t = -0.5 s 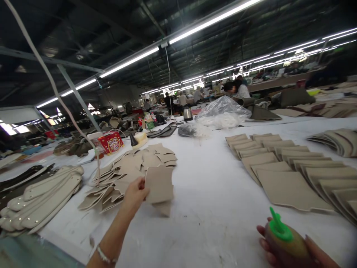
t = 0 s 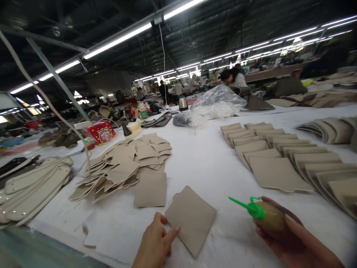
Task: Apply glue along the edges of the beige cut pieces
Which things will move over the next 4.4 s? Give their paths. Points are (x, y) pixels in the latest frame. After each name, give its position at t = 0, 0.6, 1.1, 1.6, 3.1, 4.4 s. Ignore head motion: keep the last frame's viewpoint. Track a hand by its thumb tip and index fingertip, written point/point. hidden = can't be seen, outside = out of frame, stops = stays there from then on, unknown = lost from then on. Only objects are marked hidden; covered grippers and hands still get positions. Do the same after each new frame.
glue squeeze bottle with green nozzle: (270, 218) (299, 243) (289, 234) (274, 215) (257, 209) (250, 235)
beige cut piece: (191, 218) (194, 212) (187, 206) (191, 209) (191, 206) (191, 209)
left hand: (175, 223)/(169, 224) (211, 237)/(210, 221) (203, 223)/(205, 214) (202, 214)/(217, 206) (205, 212)/(216, 211) (202, 212)/(213, 203)
right hand: (288, 219)/(269, 203) (307, 243)/(292, 220) (294, 227)/(282, 212) (271, 215)/(274, 196) (251, 214)/(255, 195) (245, 232)/(249, 211)

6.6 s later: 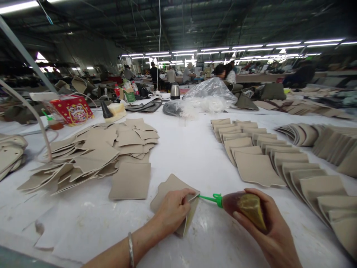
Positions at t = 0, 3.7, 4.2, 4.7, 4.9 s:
glue squeeze bottle with green nozzle: (242, 208) hidden hidden (240, 218) (228, 214)
beige cut piece: (175, 200) (259, 177) stops
beige cut piece: (131, 180) (138, 194) (137, 195) (157, 205) (156, 206)
left hand: (186, 204)/(198, 195) (146, 211)/(148, 206) (146, 202)/(151, 201) (170, 211)/(183, 200) (170, 212)/(183, 200)

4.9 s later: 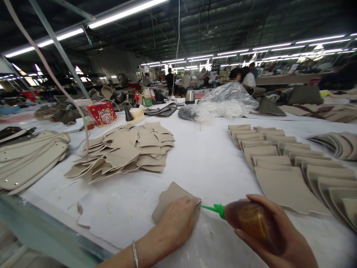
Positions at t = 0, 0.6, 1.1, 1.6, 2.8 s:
glue squeeze bottle with green nozzle: (251, 223) (242, 213) (243, 213) (242, 232) (245, 233)
right hand: (241, 225)/(249, 201) (234, 216)/(240, 197) (237, 214)/(242, 195) (236, 229)/(238, 206) (239, 229)/(245, 209)

